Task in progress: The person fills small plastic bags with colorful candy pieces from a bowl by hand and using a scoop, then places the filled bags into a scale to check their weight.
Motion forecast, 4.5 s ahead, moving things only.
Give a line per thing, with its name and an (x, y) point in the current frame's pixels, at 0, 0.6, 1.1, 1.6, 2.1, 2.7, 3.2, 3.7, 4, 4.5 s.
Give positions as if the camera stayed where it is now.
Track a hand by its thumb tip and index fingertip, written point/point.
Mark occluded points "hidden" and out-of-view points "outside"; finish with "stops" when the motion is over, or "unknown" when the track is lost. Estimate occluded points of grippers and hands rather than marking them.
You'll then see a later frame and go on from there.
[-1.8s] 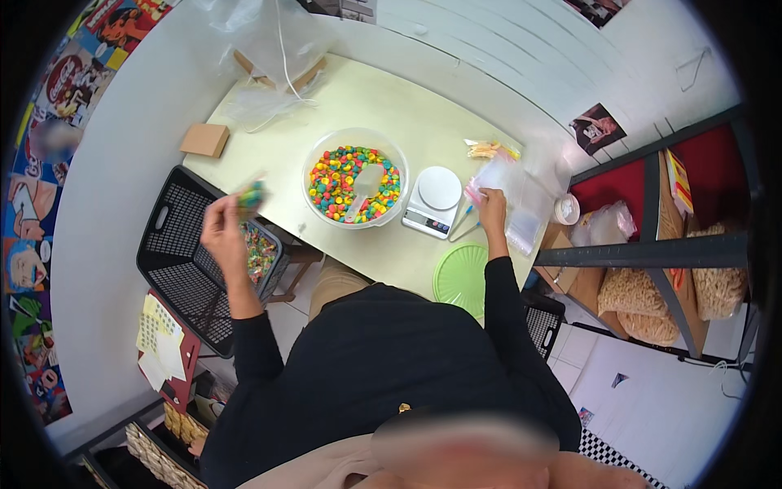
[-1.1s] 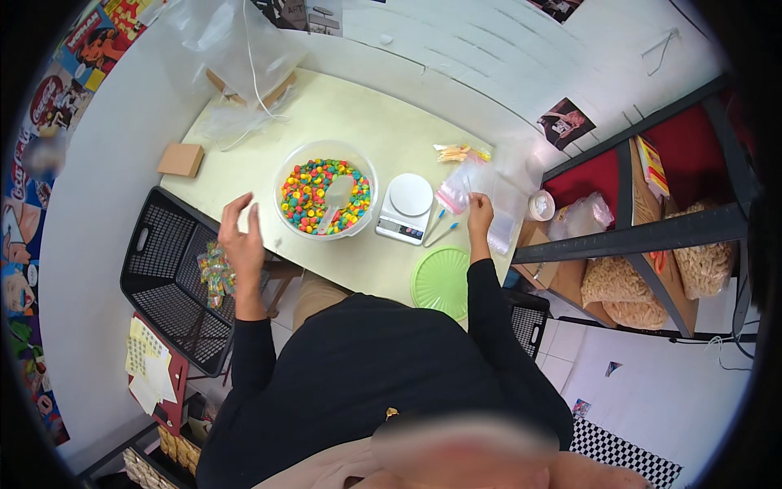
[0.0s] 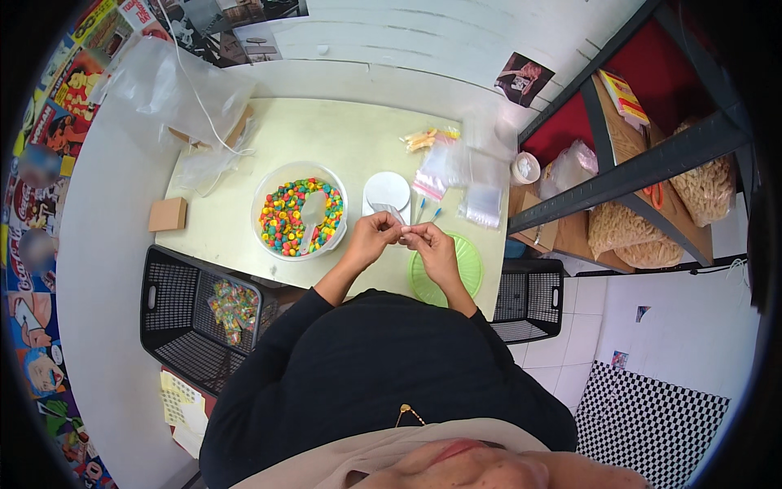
small clear zip bag: (391, 216) (398, 229) (398, 231) (381, 247) (343, 263) (369, 278) (364, 265) (341, 278) (310, 282) (276, 249)
clear plastic scoop: (312, 214) (312, 214) (312, 214) (312, 214) (312, 214) (312, 214) (312, 214) (312, 214) (315, 210) (297, 197)
left hand: (406, 228)/(400, 232) (401, 234)/(392, 237) (401, 242)/(393, 243) (396, 275)/(371, 228) (366, 284)/(335, 253) (387, 310)/(393, 274) (386, 289)/(384, 248) (367, 297)/(357, 268) (330, 290)/(315, 270) (291, 243)/(272, 240)
right hand: (406, 234)/(408, 232) (408, 234)/(410, 234) (409, 238)/(419, 233) (380, 254)/(386, 240) (350, 259)/(342, 257) (378, 278)/(369, 283) (378, 274)/(375, 264) (340, 269)/(332, 259) (319, 231)/(308, 229) (307, 200)/(305, 194)

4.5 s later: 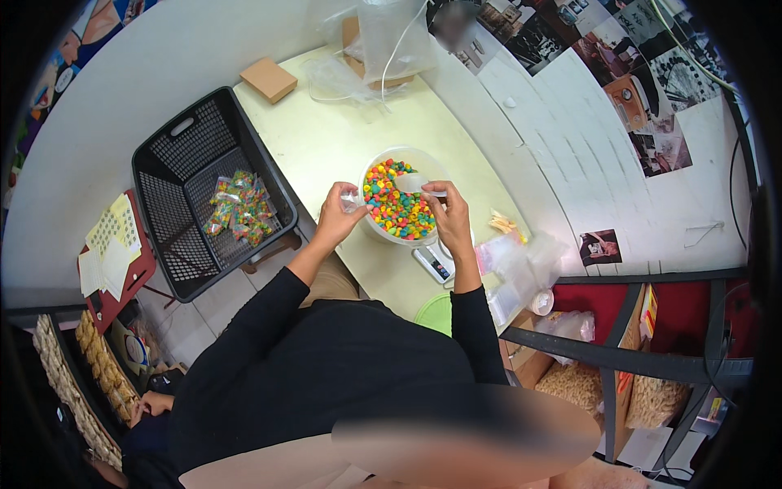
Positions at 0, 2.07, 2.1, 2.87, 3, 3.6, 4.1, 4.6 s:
small clear zip bag: (351, 200) (346, 210) (345, 211) (355, 212) (359, 215) (416, 198) (399, 188) (398, 207)
clear plastic scoop: (417, 185) (419, 226) (418, 227) (415, 212) (418, 214) (451, 200) (410, 209) hidden
left hand: (369, 208)/(354, 191) (369, 222)/(350, 200) (369, 222)/(350, 200) (372, 231)/(353, 193) (371, 228)/(359, 191) (423, 207)/(424, 176) (413, 210)/(415, 176) (404, 229)/(411, 206)
right hand: (426, 195)/(428, 190) (440, 213)/(435, 217) (441, 213)/(435, 216) (454, 206)/(444, 209) (459, 210)/(448, 212) (480, 195)/(475, 196) (433, 215)/(438, 196) (422, 210)/(419, 201)

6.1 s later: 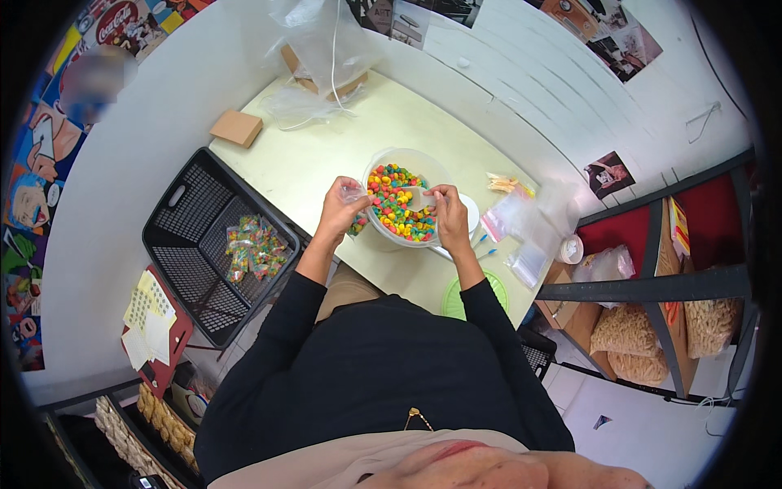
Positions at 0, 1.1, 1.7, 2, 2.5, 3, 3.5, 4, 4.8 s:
small clear zip bag: (354, 208) (336, 200) (403, 185) (402, 187) (395, 184) (399, 193) (352, 186) (355, 192) (350, 195)
clear plastic scoop: (418, 198) (418, 194) (442, 177) (420, 174) (419, 178) (418, 181) (418, 183) (414, 209) (403, 207)
left hand: (374, 199)/(359, 187) (354, 204)/(333, 185) (410, 190)/(404, 171) (409, 192)/(400, 167) (412, 190)/(394, 160) (414, 212)/(402, 166) (372, 183)/(358, 163) (374, 188)/(358, 168) (371, 193)/(354, 170)
right hand: (437, 192)/(434, 191) (453, 185)/(445, 185) (475, 154)/(470, 154) (430, 183)/(424, 172) (416, 200)/(415, 189) (416, 206)/(411, 198) (432, 192)/(427, 184) (431, 194)/(427, 196) (434, 195)/(427, 195)

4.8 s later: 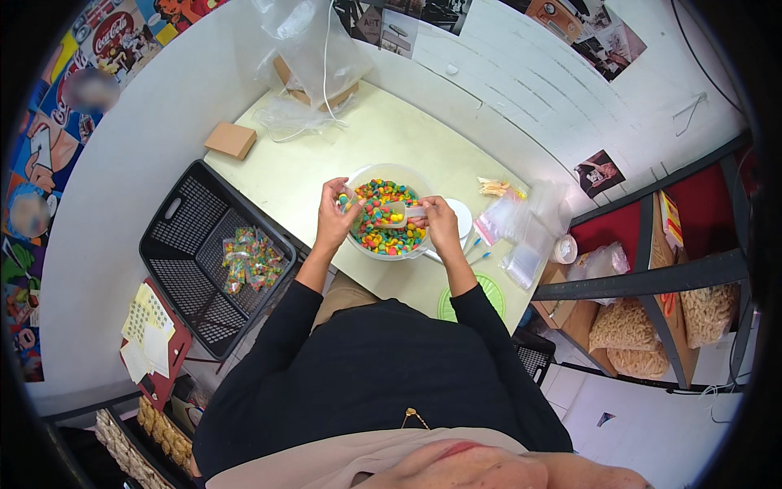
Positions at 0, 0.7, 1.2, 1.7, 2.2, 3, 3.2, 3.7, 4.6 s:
small clear zip bag: (343, 204) (383, 199) (371, 198) (391, 208) (399, 215) (449, 191) (453, 199) (438, 261) (430, 275)
clear plastic scoop: (396, 214) (419, 191) (423, 197) (403, 224) stops
left hand: (364, 202)/(346, 180) (394, 209)/(385, 178) (389, 210)/(374, 180) (400, 226)/(403, 182) (387, 205)/(389, 202) (344, 209)/(345, 183) (345, 197)/(344, 175) (451, 261)/(474, 231) (450, 284)/(464, 265)
right hand: (426, 201)/(419, 202) (457, 180)/(449, 178) (434, 203)/(431, 192) (412, 210)/(411, 204) (410, 217)/(418, 206) (463, 194)/(458, 193) (471, 206)/(465, 205) (464, 233)/(467, 228) (453, 256)/(458, 249)

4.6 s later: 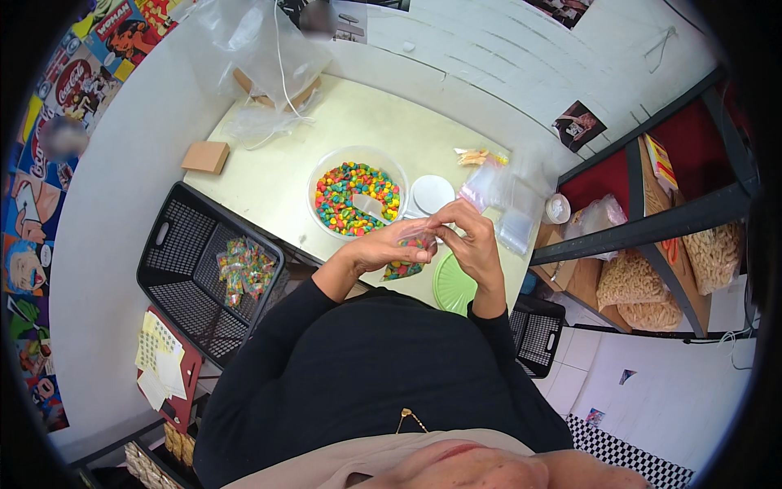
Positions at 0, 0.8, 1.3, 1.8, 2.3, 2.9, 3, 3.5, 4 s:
small clear zip bag: (409, 254) (383, 237) (374, 214) (364, 203) (367, 204) (354, 185) (352, 184) (302, 166) (315, 178)
clear plastic scoop: (369, 207) (369, 207) hidden hidden hidden hidden hidden (368, 197) (368, 184)
left hand: (429, 260)/(445, 238) (393, 223)/(405, 219) (384, 207)/(387, 200) (366, 186)/(363, 192) (364, 194)/(358, 196) (371, 197)/(354, 154) (365, 195)/(353, 159) (318, 161)/(313, 145) (330, 176)/(321, 160)
right hand: (431, 231)/(433, 223) (408, 217)/(411, 207) (396, 208)/(400, 191) (369, 199)/(378, 183) (378, 204)/(377, 194) (367, 181)/(368, 174) (362, 177)/(367, 169) (391, 212)/(396, 204) (391, 183)/(394, 181)

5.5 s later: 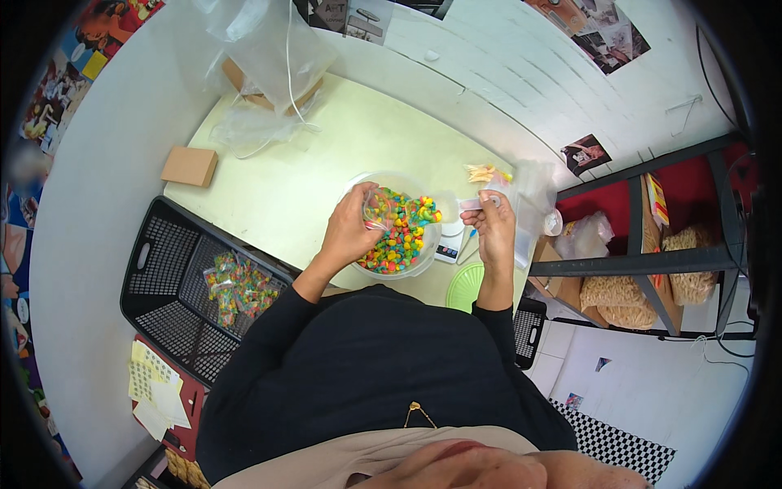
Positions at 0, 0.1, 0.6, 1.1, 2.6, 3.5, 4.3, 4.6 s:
small clear zip bag: (379, 213) (389, 214) (390, 216) (387, 211) (399, 221) (431, 258) (447, 287) (454, 291)
clear plastic scoop: (440, 208) (445, 203) (427, 208) hidden hidden (375, 209) stops
left hand: (387, 222)/(374, 188) (393, 226)/(384, 190) (397, 229)/(390, 193) (396, 220)/(382, 185) (407, 247)/(406, 210) (436, 249)/(439, 235) (450, 265)/(449, 261) (453, 268)/(454, 267)
right hand: (484, 192)/(479, 192) (490, 190)/(485, 188) (472, 194)/(470, 191) (421, 226)/(428, 210) (430, 228)/(431, 223) (456, 249)/(458, 240) (467, 270)/(474, 251) (471, 276)/(478, 255)

